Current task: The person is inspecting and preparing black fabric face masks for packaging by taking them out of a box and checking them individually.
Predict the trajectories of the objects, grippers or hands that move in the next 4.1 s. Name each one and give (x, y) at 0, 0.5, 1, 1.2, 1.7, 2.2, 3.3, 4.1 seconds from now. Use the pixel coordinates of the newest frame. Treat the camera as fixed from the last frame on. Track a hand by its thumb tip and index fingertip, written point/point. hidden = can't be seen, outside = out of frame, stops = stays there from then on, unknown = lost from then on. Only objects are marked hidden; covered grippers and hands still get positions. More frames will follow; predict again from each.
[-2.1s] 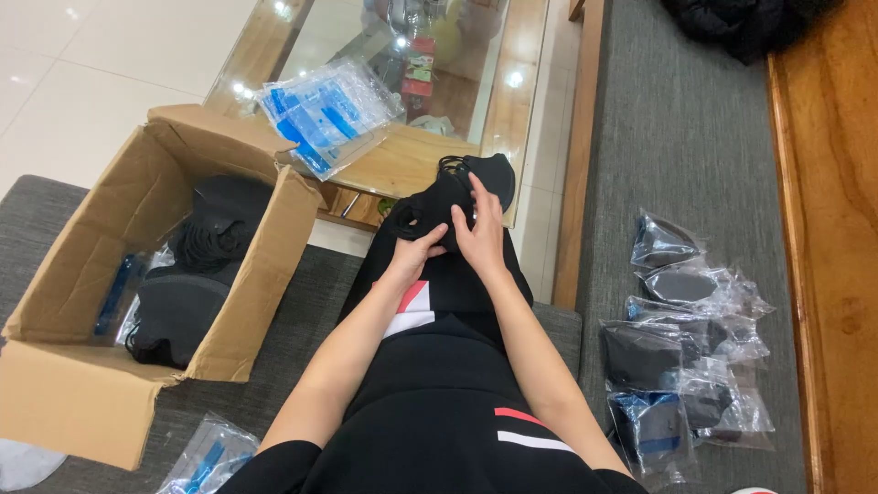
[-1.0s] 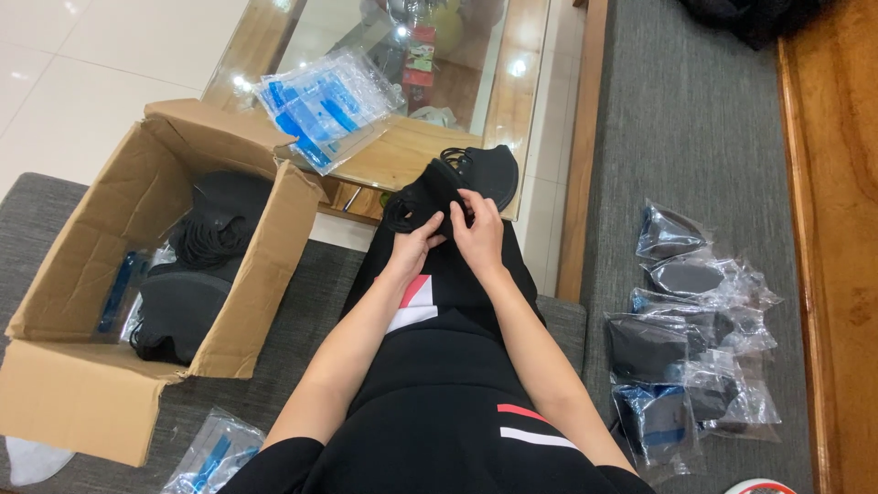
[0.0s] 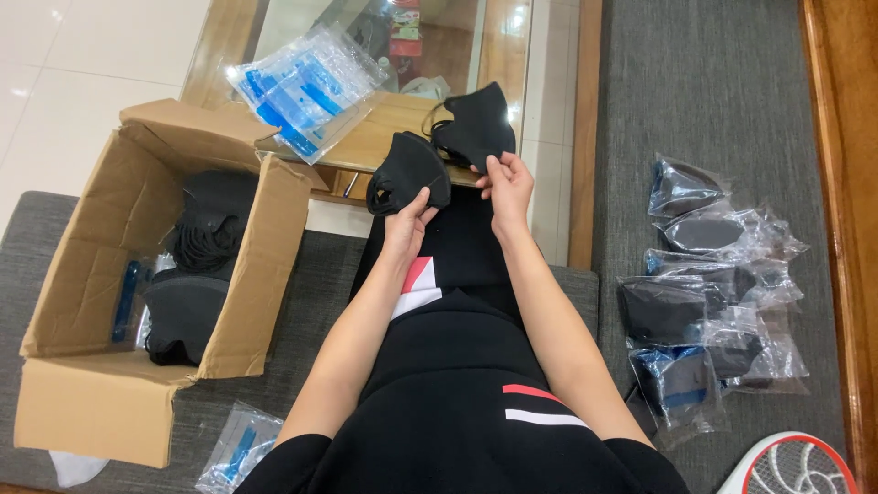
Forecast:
stack of black face masks: (409, 176) (410, 175) (412, 175) (413, 176) (417, 177) (419, 193) (407, 183) (410, 179)
black face mask: (479, 123) (480, 141) (476, 139) (480, 143) (480, 143) (480, 143) (480, 143) hidden
black face mask: hidden hidden hidden hidden hidden hidden (427, 164) (483, 144)
left hand: (429, 185)/(419, 175) (431, 185)/(419, 175) (434, 190)/(419, 177) (438, 190)/(413, 174) (440, 192)/(415, 175) (455, 201)/(442, 188) (436, 190)/(419, 178) (428, 188)/(415, 176)
right hand: (492, 158)/(490, 156) (498, 163)/(508, 158) (490, 169)/(498, 154) (488, 168)/(496, 153) (446, 183)/(456, 158) (444, 167)/(443, 142) (443, 193)/(442, 187) (499, 170)/(504, 168)

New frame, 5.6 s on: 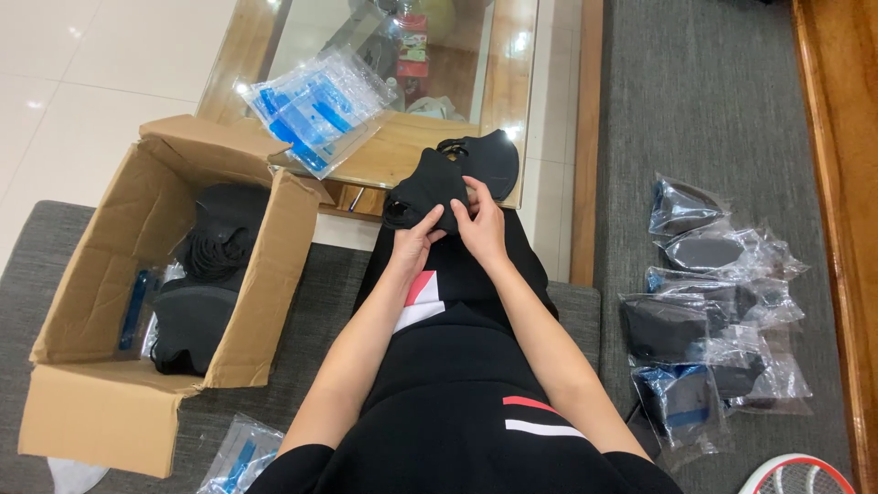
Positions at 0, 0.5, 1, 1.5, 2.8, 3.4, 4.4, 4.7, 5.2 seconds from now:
black face mask: hidden hidden hidden (439, 180) (486, 159) stops
left hand: (444, 207)/(428, 191) (456, 215)/(442, 199) (457, 217)/(444, 200) (445, 209)/(429, 195) (441, 209)/(423, 192) (443, 211)/(422, 191) (457, 218)/(444, 204) (457, 219)/(448, 207) (452, 215)/(438, 198)
right hand: (454, 202)/(464, 178) (452, 186)/(455, 155) (455, 182)/(456, 181) (451, 207)/(451, 200) (503, 178)/(514, 170) (501, 178)/(518, 164) (459, 197)/(467, 166) (460, 192)/(459, 169) (457, 199)/(457, 192)

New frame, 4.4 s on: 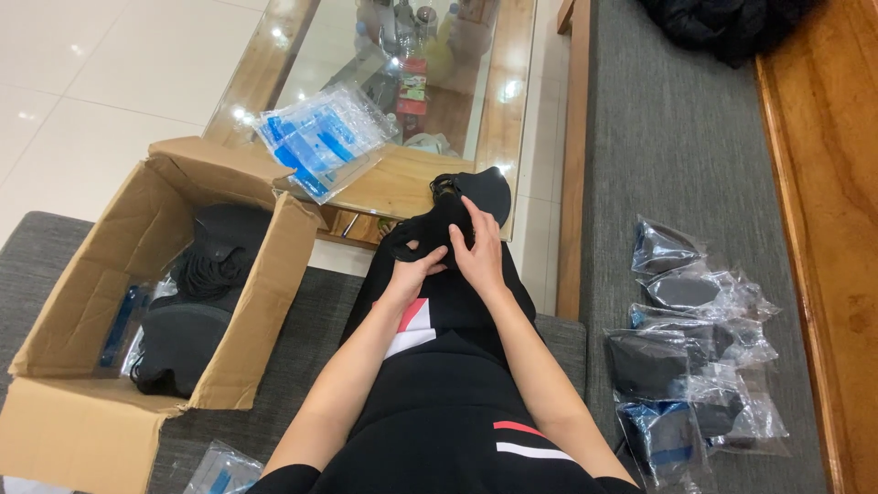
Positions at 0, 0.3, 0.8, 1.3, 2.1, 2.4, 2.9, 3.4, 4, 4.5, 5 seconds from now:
stack of black face masks: (427, 232) (428, 233) (421, 230) (413, 228) (412, 222) (415, 221) (416, 223) (419, 222) (427, 225) (427, 235) (425, 237)
black face mask: hidden hidden hidden (437, 209) (481, 174) (485, 190) stops
left hand: (451, 245)/(439, 232) (451, 247)/(442, 236) (446, 242)/(433, 227) (442, 242)/(426, 223) (431, 238)/(421, 225) (433, 237)/(423, 225) (436, 241)/(420, 222) (439, 242)/(421, 220) (446, 239)/(435, 224) (456, 247)/(446, 232) (455, 248)/(447, 231)
right hand: (454, 226)/(464, 197) (456, 221)/(456, 199) (452, 227)/(453, 221) (450, 236)/(449, 228) (491, 207)/(492, 204) (496, 212)/(501, 211) (499, 214)/(511, 207) (475, 213)/(487, 204) (452, 232)/(462, 207) (456, 219)/(460, 193) (454, 215)/(454, 213)

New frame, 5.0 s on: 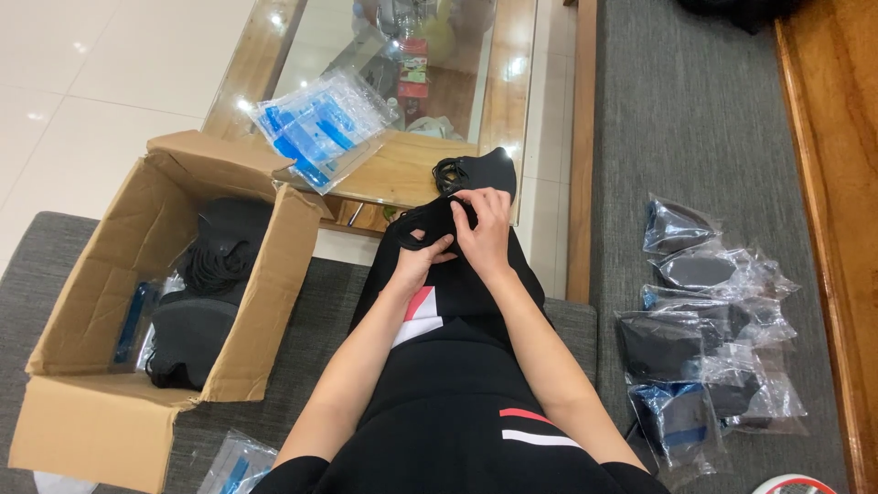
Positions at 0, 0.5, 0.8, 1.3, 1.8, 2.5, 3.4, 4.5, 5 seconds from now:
black face mask: hidden hidden (433, 196) (480, 160) (488, 177) stops
left hand: (458, 233)/(449, 216) (444, 224)/(435, 213) (439, 219)/(430, 208) (433, 221)/(418, 207) (435, 221)/(418, 206) (438, 223)/(423, 206) (455, 231)/(447, 223) (454, 233)/(448, 220) (438, 222)/(431, 215)
right hand: (455, 200)/(455, 197) (449, 216)/(451, 208) (449, 224)/(448, 214) (490, 192)/(494, 188) (503, 198)/(518, 189) (479, 203)/(490, 190) (456, 205)/(462, 175) (456, 204)/(465, 202) (448, 222)/(446, 215)

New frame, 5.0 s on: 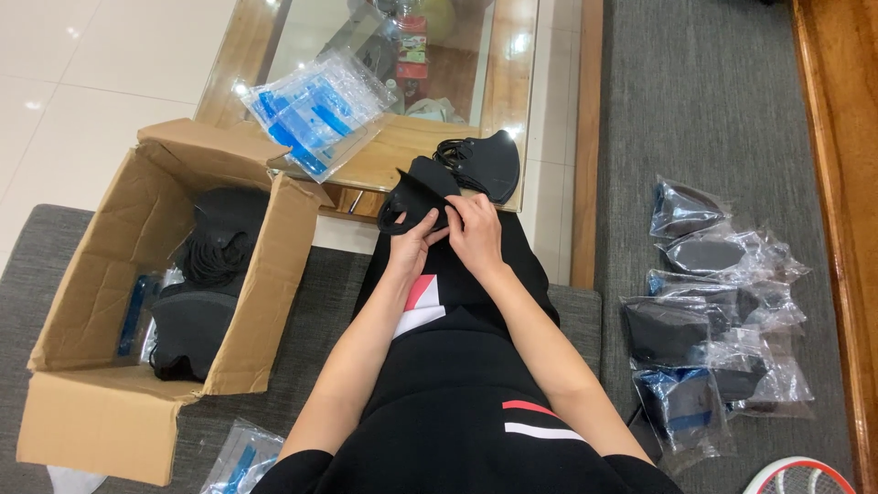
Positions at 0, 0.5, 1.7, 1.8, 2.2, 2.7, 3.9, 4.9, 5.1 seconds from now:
stack of black face masks: (414, 203) (418, 205) (423, 198) (425, 198) (425, 197) (431, 198) (431, 215) (419, 205) (421, 206)
black face mask: (432, 182) (452, 165) (485, 158) stops
left hand: (438, 208)/(431, 199) (438, 210)/(427, 196) (440, 211)/(425, 195) (441, 211)/(425, 194) (442, 211)/(428, 196) (448, 209)/(441, 204) (461, 227)/(458, 222) (452, 218)/(438, 202) (448, 217)/(433, 198)
right hand: (448, 207)/(446, 200) (473, 181)/(478, 175) (502, 180)/(518, 172) (503, 180)/(518, 172) (457, 195)/(471, 182) (460, 208)/(469, 185) (460, 185)/(460, 183) (456, 206)/(457, 198) (461, 196)/(465, 186)

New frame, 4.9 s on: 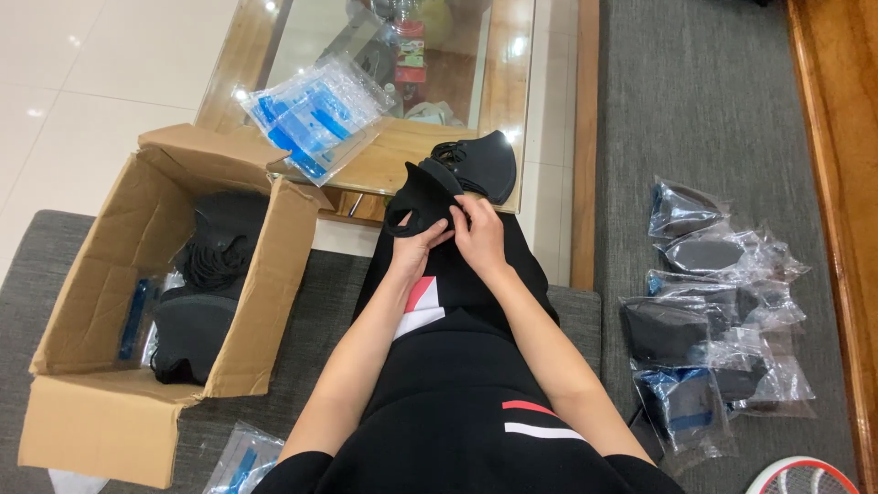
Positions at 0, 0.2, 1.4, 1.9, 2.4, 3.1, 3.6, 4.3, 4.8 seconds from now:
black face mask: (435, 184) (436, 186) (484, 161) (489, 160) (489, 160) (489, 160) (489, 160) (489, 160) hidden
black face mask: hidden hidden hidden hidden hidden hidden (440, 190) (429, 185) (488, 158)
left hand: (449, 219)/(436, 203) (446, 218)/(431, 199) (440, 219)/(423, 198) (444, 217)/(436, 202) (443, 209)/(441, 205) (454, 215)/(451, 212) (444, 209)/(441, 206) (443, 212)/(435, 203) (433, 211)/(427, 201)
right hand: (453, 206)/(455, 198) (458, 197)/(463, 186) (503, 184)/(518, 177) (454, 207)/(459, 179) (451, 206)/(460, 173) (460, 188)/(460, 173) (450, 202)/(453, 196) (455, 200)/(457, 192) (498, 181)/(515, 174)

